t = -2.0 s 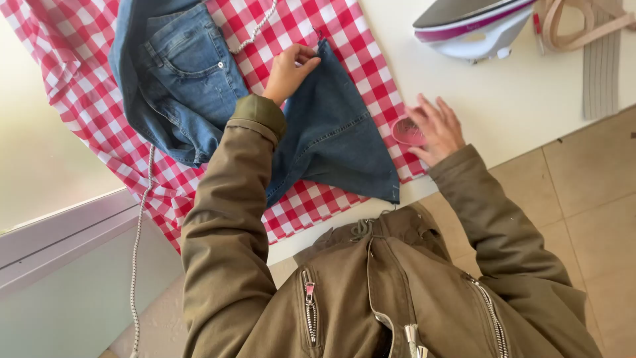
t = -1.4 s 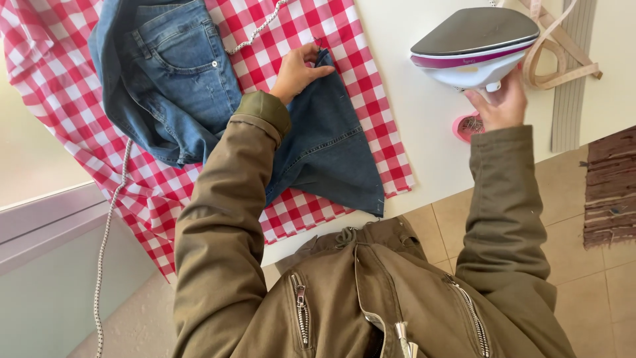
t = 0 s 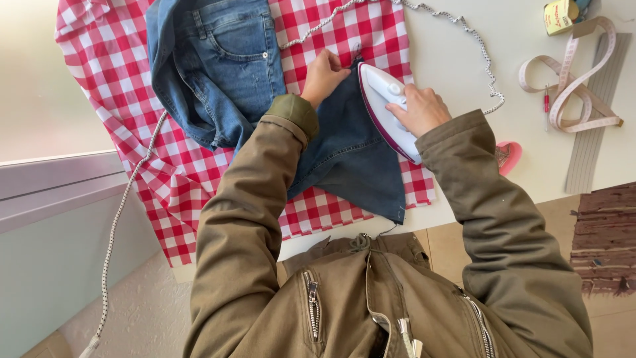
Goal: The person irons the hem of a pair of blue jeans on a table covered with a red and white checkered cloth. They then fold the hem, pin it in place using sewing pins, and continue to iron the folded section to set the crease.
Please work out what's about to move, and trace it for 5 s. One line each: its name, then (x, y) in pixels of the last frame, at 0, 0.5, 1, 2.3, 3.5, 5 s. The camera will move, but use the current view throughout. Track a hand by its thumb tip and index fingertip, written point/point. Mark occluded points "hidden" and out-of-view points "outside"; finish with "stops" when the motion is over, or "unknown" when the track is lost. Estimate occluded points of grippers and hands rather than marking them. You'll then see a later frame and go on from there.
white and purple steam iron: (392, 107) (384, 101) (376, 103) (378, 108) outside outside
blue jeans: (253, 97) (256, 108) outside stops
left hand: (347, 72)/(336, 64) (347, 77)/(338, 66) (345, 80)/(336, 69) (342, 78)/(334, 62) (381, 246)/(386, 239) (336, 153)/(326, 160)
right hand: (388, 107)/(407, 95) (383, 96)/(401, 86) (401, 121)/(402, 70) (377, 110)/(397, 103) (486, 217)/(479, 233) (478, 219)/(473, 221)

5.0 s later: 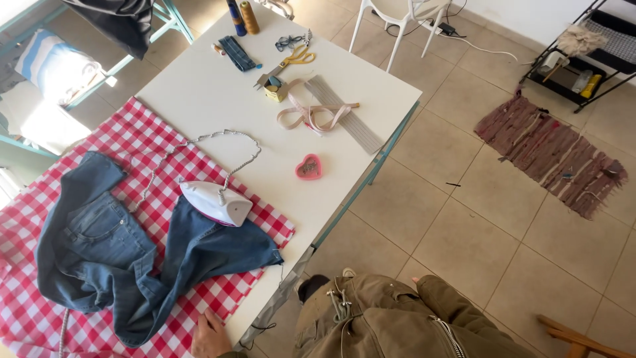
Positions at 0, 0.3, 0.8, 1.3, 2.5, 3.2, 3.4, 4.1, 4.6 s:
left hand: (208, 309)/(210, 320) (195, 321)/(201, 327) (185, 339)/(192, 346) (181, 335)/(188, 344) (183, 339)/(190, 348) stops
right hand: (402, 276)/(413, 282) (395, 276)/(405, 289) (396, 291)/(408, 305) (391, 281)/(402, 295) (395, 287)/(407, 301) (394, 286)/(405, 299) stops

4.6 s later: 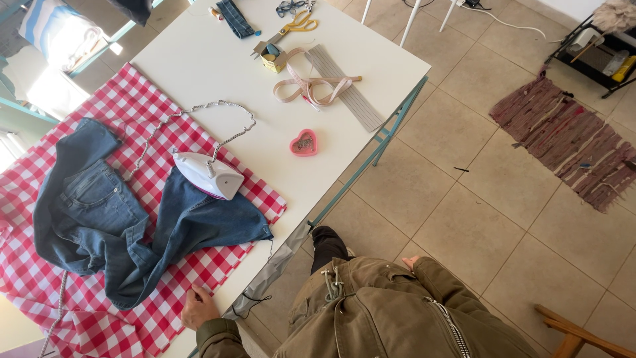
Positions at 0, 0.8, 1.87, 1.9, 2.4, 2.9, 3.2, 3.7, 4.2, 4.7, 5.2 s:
white and purple steam iron: (209, 175) (209, 175) (209, 175) (209, 175) (179, 206) (198, 202) (204, 191) (172, 200) (172, 200) (177, 200) (178, 200)
blue jeans: (133, 225) (133, 225) (133, 225) (133, 225) (133, 225) (88, 212) (84, 210) stops
left hand: (194, 284)/(200, 293) (203, 275)/(204, 280) (219, 270)/(224, 257) (218, 267)/(225, 256) (216, 230)/(224, 237) (208, 225)/(204, 225) (206, 220)/(204, 220) (204, 222)/(198, 222) (203, 219)/(195, 218) stops
right hand: (398, 257)/(408, 270) (381, 246)/(389, 256) (239, 259)/(228, 242) (232, 249)/(220, 232) (219, 214)/(225, 204) (234, 214)/(235, 198) (234, 202)/(244, 192) (210, 217)/(222, 209) (210, 216)/(222, 208) (213, 216)/(227, 208) (214, 212)/(228, 205)

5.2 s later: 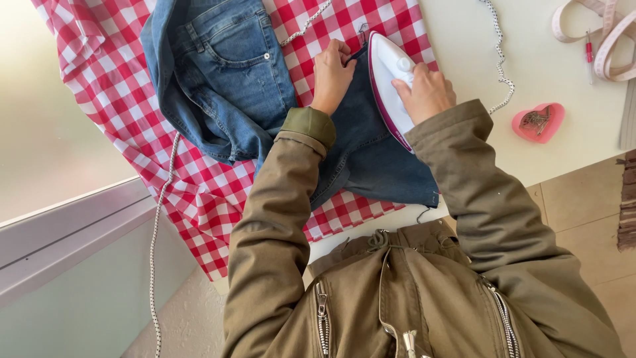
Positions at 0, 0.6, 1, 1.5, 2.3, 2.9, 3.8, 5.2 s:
white and purple steam iron: (394, 85) (414, 115) (410, 108) (409, 109) (414, 116) (400, 80) (431, 131) (503, 76)
blue jeans: (268, 101) (269, 99) (273, 98) (272, 99) (270, 99) (273, 94) (273, 93) (309, 108)
left hand: (355, 61)/(347, 52) (376, 53)/(364, 46) (375, 48)/(364, 46) (373, 45)/(366, 41) (365, 37)/(361, 39) (364, 50)/(355, 47) (363, 46)/(353, 46) (380, 167)/(395, 161)
right hand: (395, 83)/(418, 78) (416, 120)/(438, 113) (411, 115)/(432, 106) (411, 115)/(431, 106) (417, 122)/(437, 113) (400, 81)/(422, 73) (436, 131)/(456, 127) (508, 83)/(520, 72)

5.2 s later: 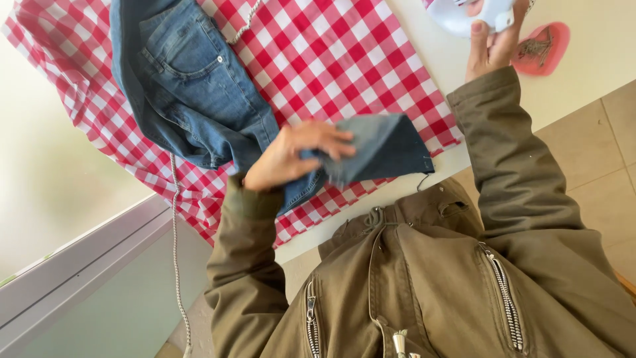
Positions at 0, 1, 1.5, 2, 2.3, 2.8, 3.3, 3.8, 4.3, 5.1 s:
white and purple steam iron: (471, 12) (459, 20) (459, 20) (459, 20) (469, 5) (396, 60) (397, 78) (389, 78) (394, 85) (413, 28)
blue jeans: (238, 114) (263, 115) (249, 105) (245, 111) stops
left hand: (326, 158)/(336, 150) (246, 58)/(230, 46) (372, 127)/(373, 78) (400, 146)/(391, 101) (399, 152)/(389, 119) (392, 147)/(382, 120) stops
right hand: (477, 19)/(492, 1) (399, 157)/(393, 151) (412, 131)/(406, 136) (439, 106)/(446, 109) (454, 33)/(468, 14) (396, 68)/(414, 55) (397, 82)/(418, 70) (389, 79)/(412, 69) (396, 86)/(419, 77) (423, 6)/(433, 3)

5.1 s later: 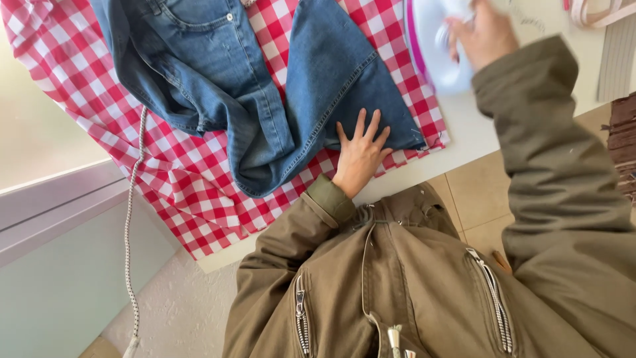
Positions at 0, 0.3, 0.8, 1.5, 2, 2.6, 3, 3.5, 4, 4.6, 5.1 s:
white and purple steam iron: (439, 38) outside outside outside hidden hidden hidden hidden hidden hidden hidden
blue jeans: (264, 92) (264, 92) (264, 92) (280, 89) (261, 57) (248, 119) (264, 117) (263, 104) (263, 103) (274, 94) (266, 101)
left hand: (390, 151)/(387, 127) (366, 172)/(386, 148) (293, 188)/(298, 166) (249, 182)/(252, 168) (87, 65)/(94, 50) (225, 200)/(233, 186) (327, 148)/(333, 120) (336, 115)/(329, 100) (405, 89)/(401, 78) (415, 87)/(405, 78) (404, 89)/(400, 74)
right hand: (448, 21)/(454, 21) outside outside (394, 49)/(397, 43) outside (415, 153)/(423, 144) (412, 153)/(421, 145) (408, 156)/(418, 146) (401, 158)/(411, 147) (403, 155)/(408, 154) (402, 144)/(409, 149)

